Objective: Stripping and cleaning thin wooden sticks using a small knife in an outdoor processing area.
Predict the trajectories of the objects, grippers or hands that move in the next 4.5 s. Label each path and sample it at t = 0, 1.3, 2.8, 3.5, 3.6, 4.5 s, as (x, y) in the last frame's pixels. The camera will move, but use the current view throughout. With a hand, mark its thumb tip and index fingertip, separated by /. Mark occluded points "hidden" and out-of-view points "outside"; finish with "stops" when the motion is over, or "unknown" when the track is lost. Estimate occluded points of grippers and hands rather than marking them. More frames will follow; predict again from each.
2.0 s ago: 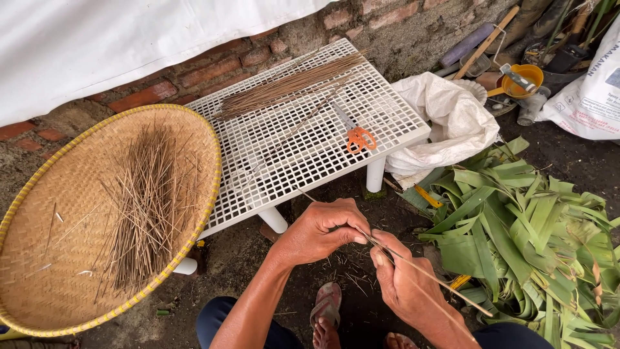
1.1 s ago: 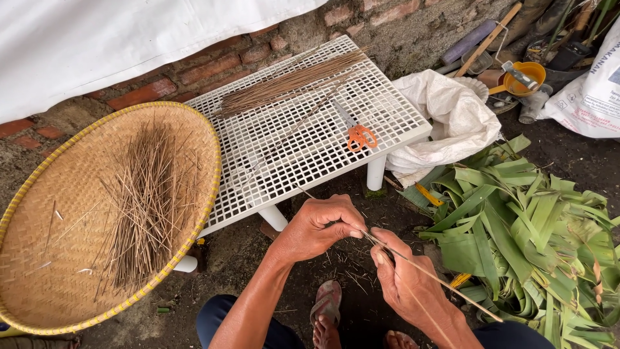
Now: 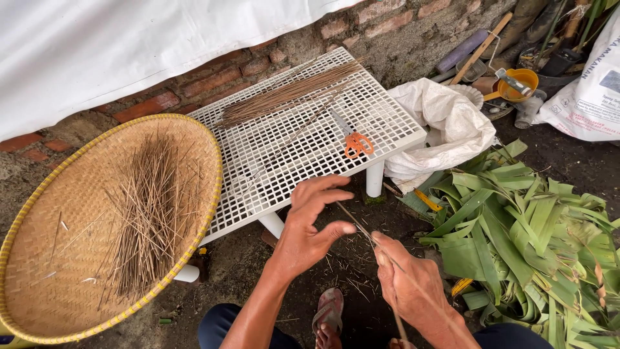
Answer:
small knife with dark handle: (373, 243) (368, 256) (414, 242) (406, 250) (406, 252) (400, 249)
thin wooden stick: (380, 249) (320, 222) (321, 225) (315, 226) (316, 225) (324, 227)
left hand: (355, 233)/(352, 208) (319, 231)/(325, 238) (334, 238)/(345, 235) (364, 256)/(370, 256) (366, 255)/(369, 257) (373, 264)/(378, 270)
right hand: (382, 259)/(379, 233) (359, 275)/(355, 278) (403, 245)/(382, 256) (388, 261)/(379, 262) (389, 262)/(378, 262) (378, 264)/(375, 231)

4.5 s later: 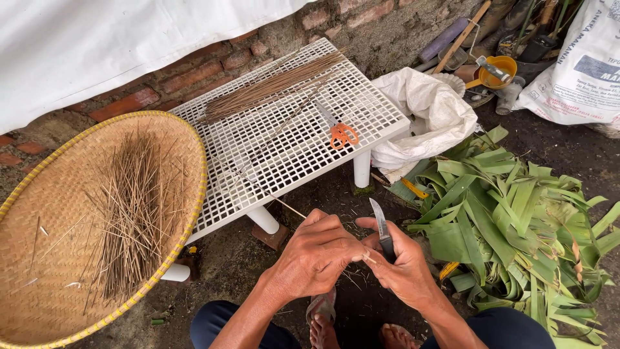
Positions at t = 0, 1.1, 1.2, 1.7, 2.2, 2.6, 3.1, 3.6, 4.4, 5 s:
small knife with dark handle: (385, 237) (391, 225) (391, 225) (398, 229) (403, 227) (430, 211) (425, 189) (426, 206) (423, 190) (424, 205)
thin wooden stick: (308, 219) (323, 213) (323, 213) (309, 199) (308, 183) (333, 174) (345, 173) (336, 184) (338, 179) (342, 172)
left hand: (358, 253)/(363, 258) (351, 263)/(371, 265) (354, 258)/(372, 259) (348, 242)/(354, 248) (349, 232)/(347, 234) (371, 220)/(372, 224) (384, 210)/(383, 210) (373, 223)/(374, 225) (374, 212)/(372, 216) (365, 198)/(369, 172)
right hand: (363, 253)/(360, 221) (377, 232)/(364, 211) (378, 228)/(363, 221) (378, 236)/(370, 227) (389, 233)/(379, 222) (422, 218)/(412, 202) (418, 200)/(411, 178) (419, 214)/(405, 201) (408, 194)/(398, 195) (400, 213)/(397, 212)

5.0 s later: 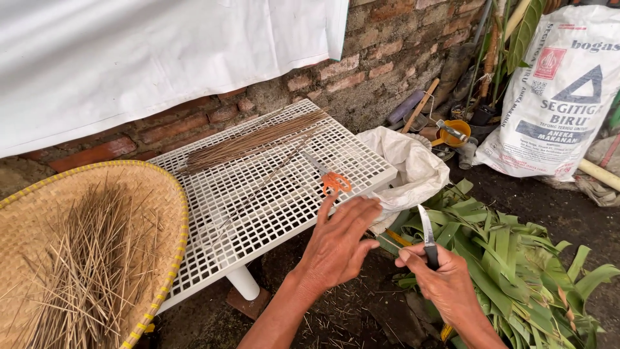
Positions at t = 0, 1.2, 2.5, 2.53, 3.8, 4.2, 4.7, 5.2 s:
small knife with dark handle: (430, 245) (453, 246) (411, 262) (410, 261) (378, 268) (377, 269) (378, 272) (377, 274)
thin wooden stick: (339, 213) (331, 219) (319, 224) stops
left hand: (375, 238)/(375, 209) (232, 202)/(239, 194) (368, 261)/(368, 266) (367, 261)/(368, 265) (368, 264)/(366, 270) stops
right hand: (406, 256)/(401, 256) (430, 261)/(423, 257) (381, 275)/(378, 259) (382, 273)/(379, 257) (380, 288)/(379, 268) (380, 289)/(379, 268) (380, 289)/(381, 267) (385, 290)/(382, 267)

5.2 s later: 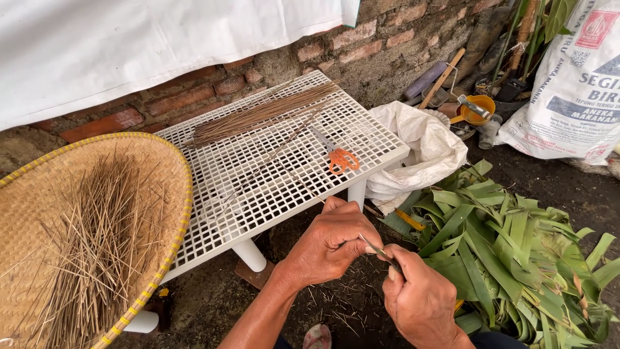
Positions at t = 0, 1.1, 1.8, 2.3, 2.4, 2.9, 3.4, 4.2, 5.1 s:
thin wooden stick: (324, 202) (327, 202) (330, 204) (327, 208) (326, 208) (349, 223) (362, 236) (374, 242) (408, 251)
left hand: (374, 242)/(377, 254) (379, 244)/(381, 258) (377, 245)/(377, 254) (367, 238)/(368, 237) (368, 239)/(368, 241) (367, 245)/(372, 230) (365, 243)/(363, 243) (362, 240)/(363, 237) (356, 230)/(360, 220)
right hand: (393, 272)/(391, 249) (391, 266)/(388, 253) (390, 263)/(383, 250) (392, 260)/(396, 243) (389, 261)/(398, 240) (392, 259)/(399, 241) (383, 260)/(390, 236) (383, 265)/(376, 249) (387, 262)/(379, 237)

